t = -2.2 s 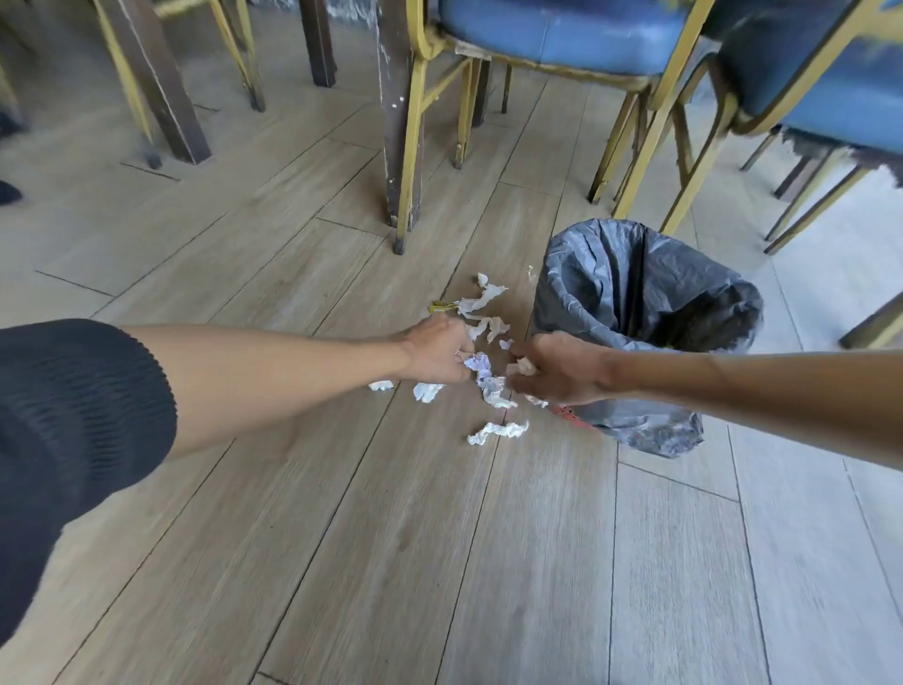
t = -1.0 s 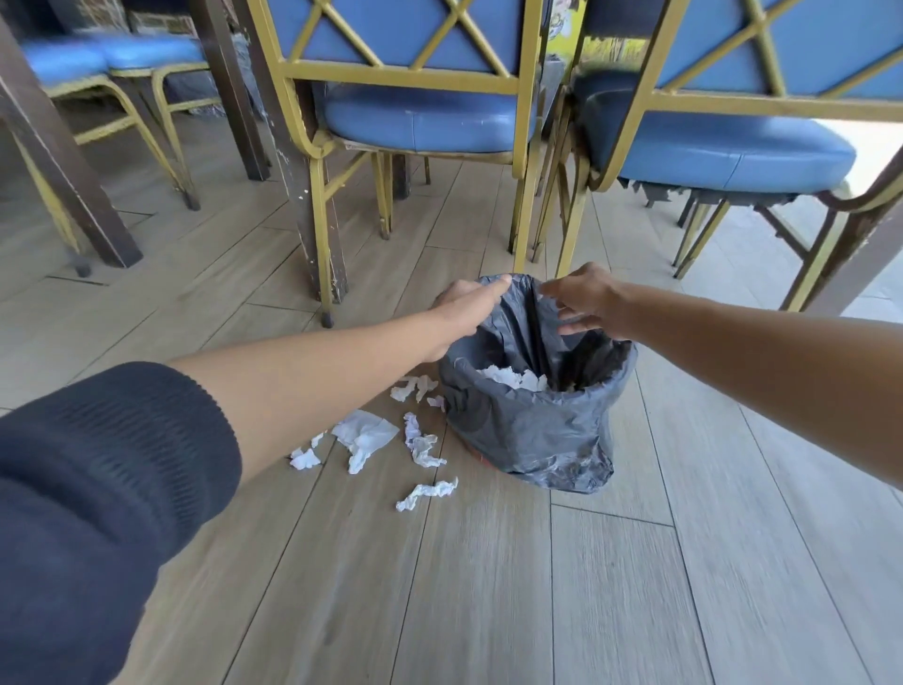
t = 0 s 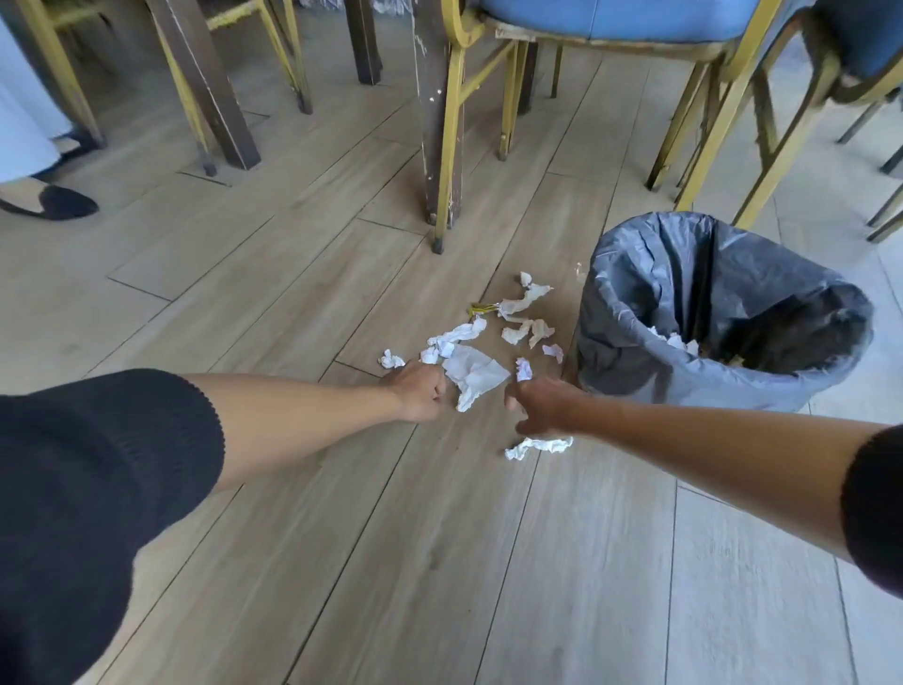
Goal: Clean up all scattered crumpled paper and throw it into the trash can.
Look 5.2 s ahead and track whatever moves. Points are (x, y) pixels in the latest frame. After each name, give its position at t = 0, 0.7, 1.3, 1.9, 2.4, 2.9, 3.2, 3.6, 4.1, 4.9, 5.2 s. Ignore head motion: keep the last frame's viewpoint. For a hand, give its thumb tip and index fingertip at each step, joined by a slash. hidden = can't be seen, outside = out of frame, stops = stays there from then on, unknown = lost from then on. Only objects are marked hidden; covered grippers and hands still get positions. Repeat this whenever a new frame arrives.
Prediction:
twisted white paper strip: (539, 446) (523, 465) (536, 452) hidden hidden hidden hidden (543, 433) (537, 430) (511, 420) (460, 401)
small white paper scraps: (391, 360) (391, 360) (391, 376) (395, 365) (400, 373) (406, 383) (410, 388) (414, 398) hidden hidden hidden
wide white tissue: (474, 374) (474, 374) (474, 374) (474, 374) (474, 374) (474, 374) (474, 374) (474, 374) (481, 370) (434, 419) (402, 405)
left hand: (434, 400)/(439, 402) (411, 405)/(412, 391) (378, 386)/(384, 367) (402, 369)/(386, 352) (411, 387)/(392, 387) (410, 383)/(418, 374) (420, 388)/(402, 373) (422, 403)/(406, 404) (451, 396)/(483, 362) (431, 398)/(412, 413) (398, 408)/(377, 420)
right hand: (520, 426)/(511, 405) (537, 456)/(535, 438) (550, 421)/(537, 418) (528, 408)/(546, 410) (529, 413)/(536, 395) (517, 426)/(525, 420) (531, 401)/(539, 414) (516, 376)/(537, 400) (533, 394)/(526, 374) (476, 381)/(496, 391) (432, 364)/(442, 351)

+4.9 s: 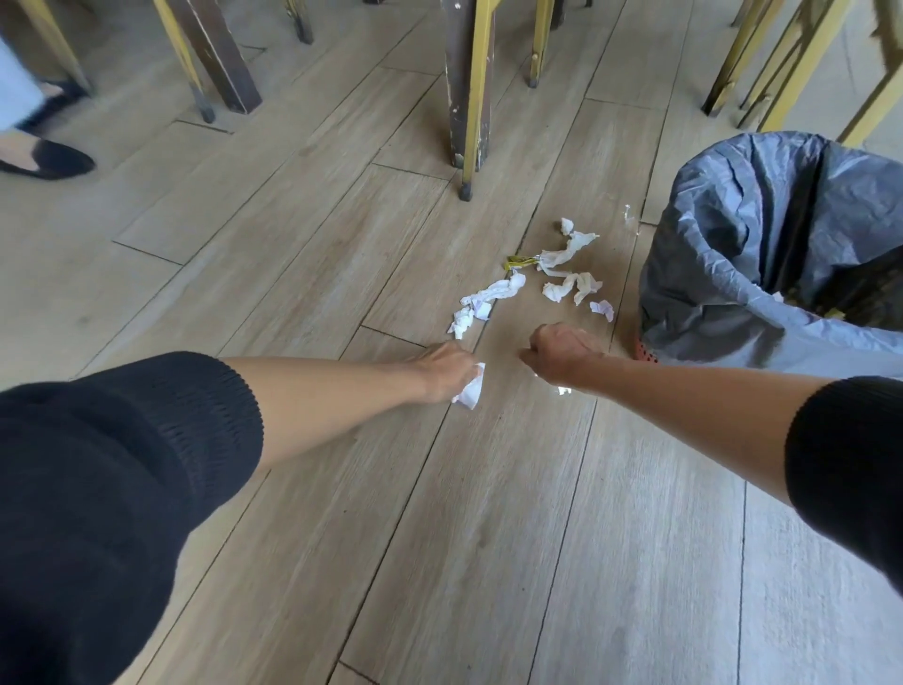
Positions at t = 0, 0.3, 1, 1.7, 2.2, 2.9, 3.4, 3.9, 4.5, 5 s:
twisted white paper strip: (562, 388) (504, 368) (522, 403) (777, 216) outside hidden hidden hidden hidden hidden
wide white tissue: (471, 386) (436, 372) (430, 372) (631, 198) (821, 127) (724, 241) (757, 293) (757, 293) (757, 293) hidden
crumpled white and purple paper: hidden hidden hidden (733, 186) outside hidden hidden hidden hidden hidden
left hand: (471, 365)/(450, 381) (436, 377)/(415, 391) (436, 365)/(423, 355) (659, 151)/(623, 168) (845, 160)/(802, 105) (761, 194)/(780, 182) (693, 208)/(666, 182) (579, 245)/(555, 232) (489, 257)/(481, 255) (483, 270)/(498, 244)
right hand: (520, 346)/(543, 356) (470, 327)/(480, 313) (487, 381)/(493, 366) (704, 163)/(697, 176) outside/(900, 140) (837, 143)/(816, 145) (721, 69)/(713, 85) (589, 164)/(585, 174) (515, 280)/(536, 267) (548, 273)/(574, 263)

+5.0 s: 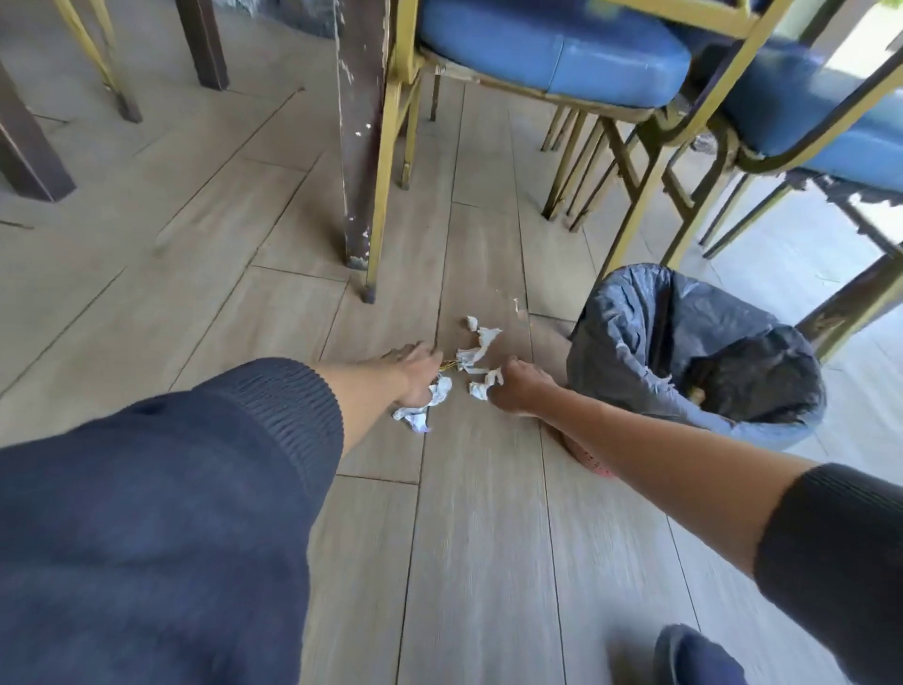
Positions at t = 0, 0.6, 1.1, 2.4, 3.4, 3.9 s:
crumpled beige paper pieces: (485, 384) (485, 384) (485, 384) (485, 384) (496, 389) (504, 389)
left hand: (423, 386)/(430, 355) (439, 369)/(431, 354) (439, 374)/(433, 358) (449, 355)/(440, 357) (432, 404)/(418, 393) (425, 377)/(410, 385)
right hand: (492, 385)/(507, 369) (490, 354)/(510, 332) (510, 335)/(514, 333) (533, 382)/(520, 390) (474, 400)/(487, 406) (515, 394)/(519, 409)

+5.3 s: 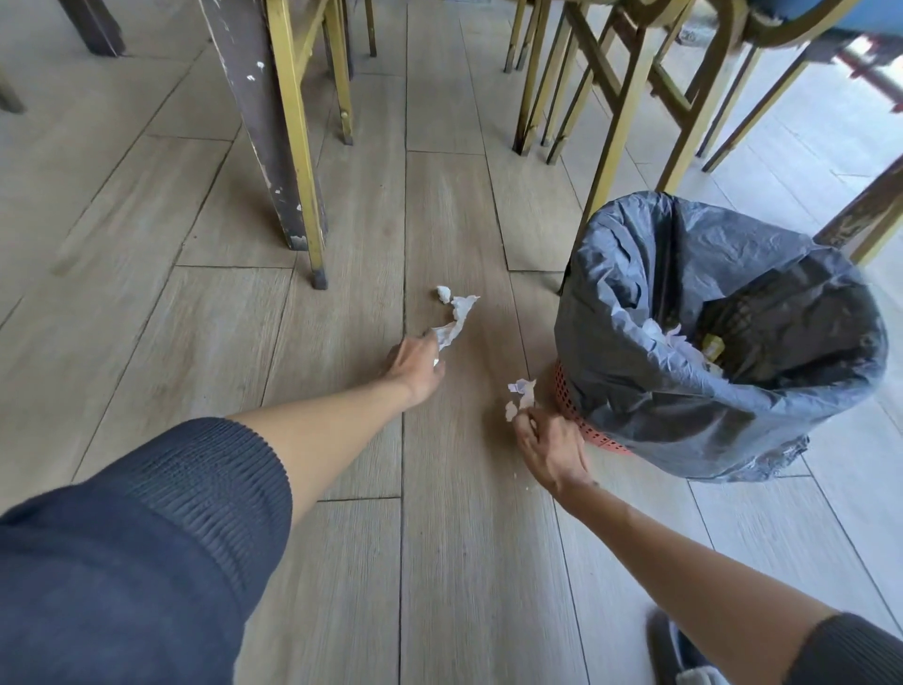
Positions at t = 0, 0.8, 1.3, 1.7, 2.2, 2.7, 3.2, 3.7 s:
twisted off-white tissue: (453, 322) (457, 365) (382, 409) (397, 378) (390, 384) (444, 383) (471, 348) (617, 238)
crumpled beige paper pieces: (518, 407) (511, 433) (474, 402) (444, 344) (441, 344) (471, 400) (523, 357) (679, 246)
small lilac paper scrap: (521, 387) (521, 387) (478, 366) hidden hidden hidden hidden hidden
small white paper ball: (443, 294) (443, 294) (443, 294) (443, 294) (446, 316) (475, 359) (523, 302) hidden
left hand: (435, 360)/(429, 352) (439, 362)/(425, 367) (379, 387)/(382, 380) (376, 384)/(384, 379) (381, 389)/(382, 383) (439, 366)/(436, 354) (477, 314)/(479, 321) (606, 184)/(614, 194)
right hand: (526, 420)/(531, 443) (510, 388)/(521, 396) (478, 365)/(478, 371) (445, 302)/(453, 307) (443, 325)/(448, 317) (452, 358)/(477, 380) (496, 307)/(528, 328) (690, 172)/(685, 204)

